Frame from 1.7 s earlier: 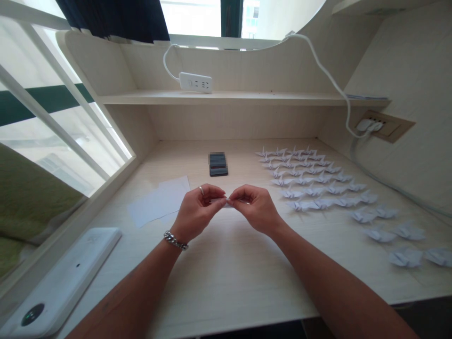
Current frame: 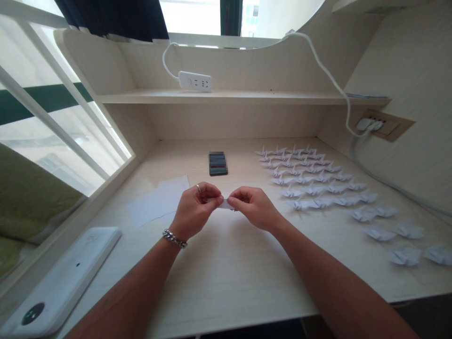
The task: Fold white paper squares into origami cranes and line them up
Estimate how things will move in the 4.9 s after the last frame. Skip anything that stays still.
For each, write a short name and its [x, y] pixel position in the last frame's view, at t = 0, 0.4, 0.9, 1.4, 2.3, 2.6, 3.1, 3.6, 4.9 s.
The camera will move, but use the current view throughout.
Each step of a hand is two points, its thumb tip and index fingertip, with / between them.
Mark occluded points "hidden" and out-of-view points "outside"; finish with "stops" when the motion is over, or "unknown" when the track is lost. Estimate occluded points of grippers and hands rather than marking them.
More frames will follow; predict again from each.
left hand: [225, 199]/[220, 196] [224, 204]/[223, 198] [223, 199]/[219, 196] [214, 192]/[217, 186] [227, 198]/[226, 200] [228, 197]/[227, 200] [228, 198]/[228, 203] [227, 197]/[224, 193] [228, 197]/[227, 198]

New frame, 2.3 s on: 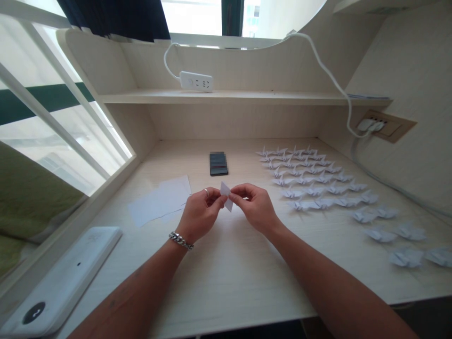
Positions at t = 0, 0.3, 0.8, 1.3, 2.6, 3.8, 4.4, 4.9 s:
partly folded white paper crane: [227, 197] [227, 197] [227, 198] [227, 202] [227, 195] [235, 187] [232, 190] [231, 191]
left hand: [228, 198]/[227, 200] [228, 197]/[228, 200] [229, 199]/[229, 203] [228, 197]/[225, 193] [228, 197]/[227, 198] [234, 202]/[237, 195] [231, 197]/[231, 195] [230, 197]/[228, 193]
right hand: [229, 195]/[230, 195] [230, 196]/[230, 195] [227, 199]/[231, 197] [229, 199]/[226, 200] [230, 196]/[227, 195] [235, 186]/[237, 185] [232, 190]/[233, 191] [231, 190]/[232, 191]

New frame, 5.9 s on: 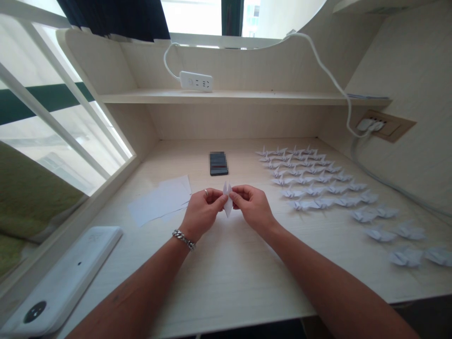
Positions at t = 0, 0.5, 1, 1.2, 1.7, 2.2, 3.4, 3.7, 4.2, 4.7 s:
partly folded white paper crane: [227, 200] [226, 201] [228, 207] [229, 208] [231, 201] [223, 196] [227, 190] stops
left hand: [231, 196]/[228, 199] [232, 196]/[227, 201] [235, 201]/[230, 208] [235, 202]/[230, 209] [235, 206]/[230, 208] [229, 198]/[222, 194] [229, 195]/[224, 191] [230, 196]/[222, 192] stops
right hand: [227, 193]/[228, 193] [224, 198]/[229, 198] [229, 192]/[231, 196] [230, 191]/[231, 195] [232, 195]/[235, 191] [224, 202]/[227, 211] [226, 194]/[224, 203] [228, 194]/[233, 193] stops

